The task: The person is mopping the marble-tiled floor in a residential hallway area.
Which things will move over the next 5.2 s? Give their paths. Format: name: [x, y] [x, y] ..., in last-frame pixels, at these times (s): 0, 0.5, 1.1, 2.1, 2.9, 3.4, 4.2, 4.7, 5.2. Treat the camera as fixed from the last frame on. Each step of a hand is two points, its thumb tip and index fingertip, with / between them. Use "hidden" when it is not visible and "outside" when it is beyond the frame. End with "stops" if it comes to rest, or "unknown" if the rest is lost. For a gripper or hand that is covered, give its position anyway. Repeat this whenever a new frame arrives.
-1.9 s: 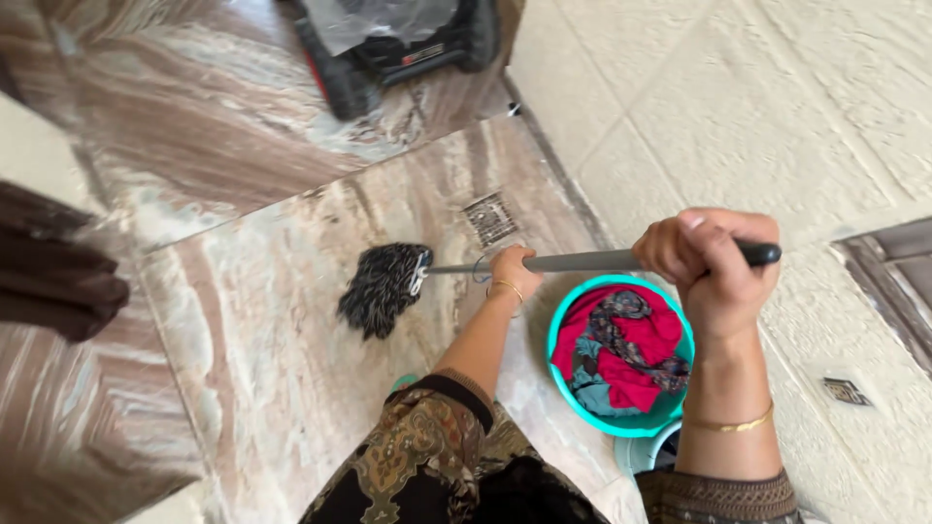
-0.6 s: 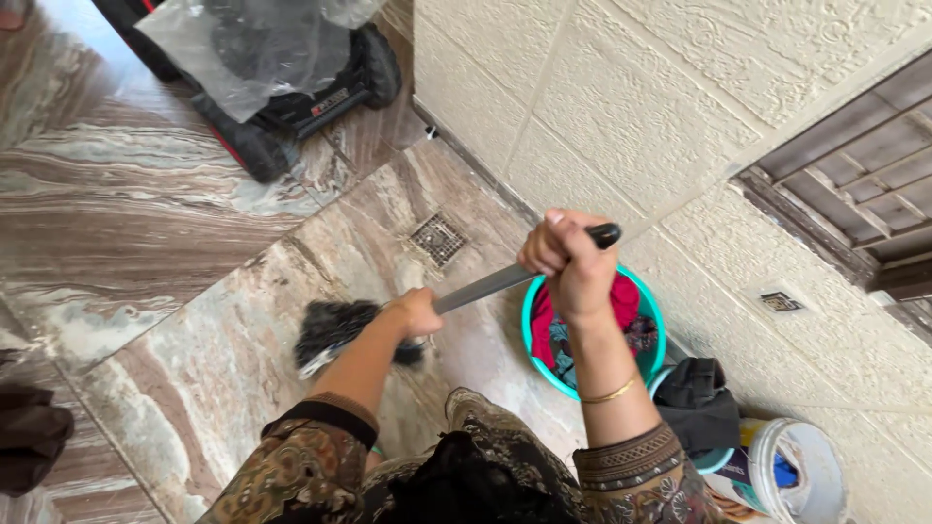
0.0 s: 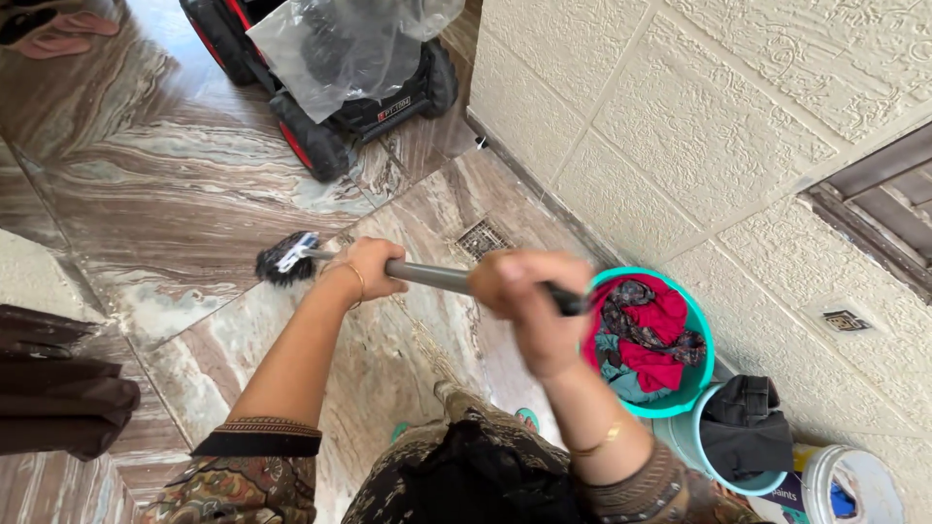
string mop with grey handle: [400, 271] [351, 284] [319, 237] [289, 221] [392, 303] [515, 275] [570, 307] [358, 450] [245, 496]
left hand: [404, 287]/[397, 277] [423, 335]/[408, 328] [393, 264]/[378, 275] [333, 254]/[334, 253] [477, 303]/[453, 293] [545, 304]/[538, 304] [644, 315]/[635, 320] [441, 394]/[435, 395] [341, 420]/[337, 414]
right hand: [505, 266]/[503, 300] [386, 365]/[417, 370] [345, 284]/[363, 295] [307, 289]/[318, 294] [490, 248]/[518, 285] [664, 322]/[667, 357] [873, 216]/[880, 272] [496, 259]/[523, 294] [355, 337]/[397, 363]

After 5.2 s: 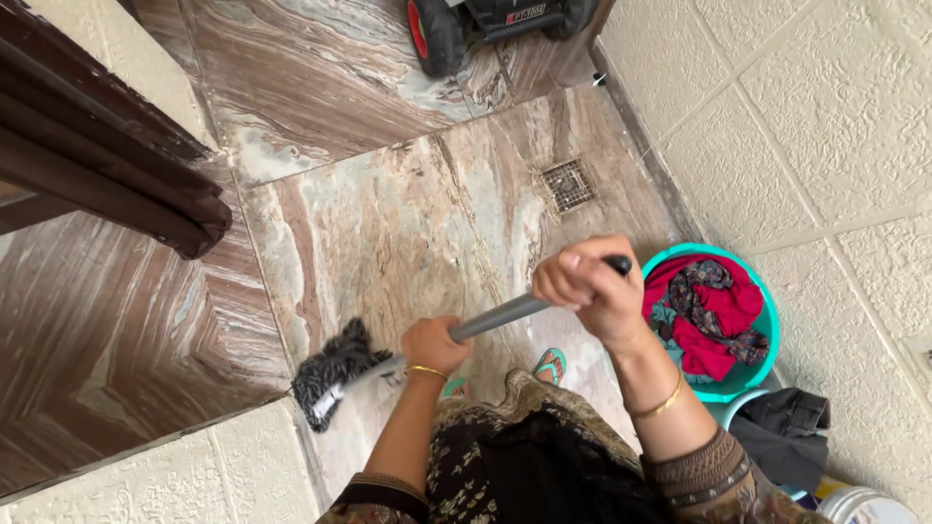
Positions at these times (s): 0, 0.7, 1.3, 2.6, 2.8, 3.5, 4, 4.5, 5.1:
string mop with grey handle: [393, 364] [520, 247] [772, 335] [369, 288] [381, 316] [511, 332] [515, 264] [504, 157] [663, 156]
left hand: [464, 336]/[460, 329] [541, 269]/[536, 264] [745, 383]/[747, 376] [424, 299]/[421, 291] [436, 308]/[430, 303] [447, 306]/[447, 309] [452, 273]/[453, 272] [527, 183]/[518, 191] [695, 209]/[660, 209]
right hand: [574, 256]/[599, 296] [629, 360]/[654, 381] outside [493, 333]/[518, 352] [540, 300]/[566, 336] [664, 295]/[644, 330] [642, 191]/[651, 225] [692, 119]/[686, 153] [876, 213]/[856, 234]

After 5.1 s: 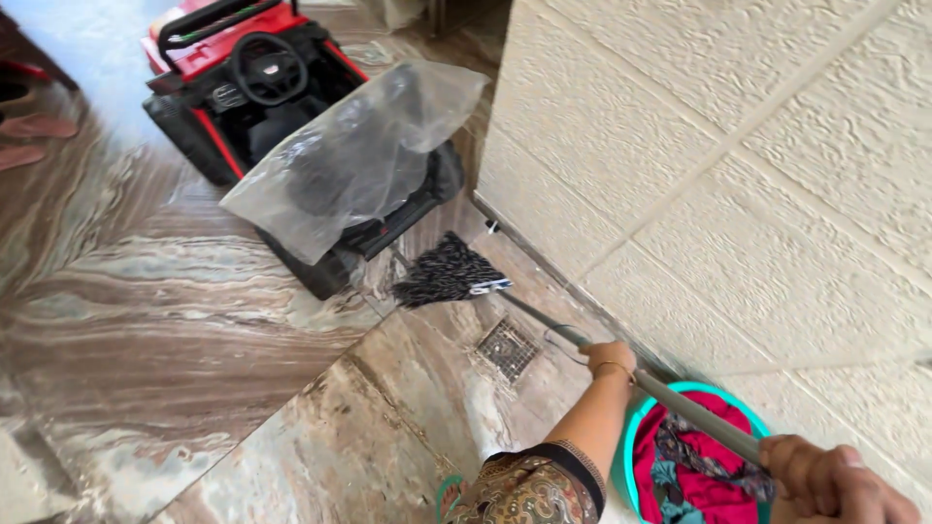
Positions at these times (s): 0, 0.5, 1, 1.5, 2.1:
string mop with grey handle: [565, 332] [639, 371] [406, 437] outside outside
left hand: [618, 348]/[582, 350] [666, 364]/[657, 352] [443, 372]/[444, 369] outside outside
right hand: [855, 461]/[847, 495] outside [606, 439]/[613, 476] outside outside

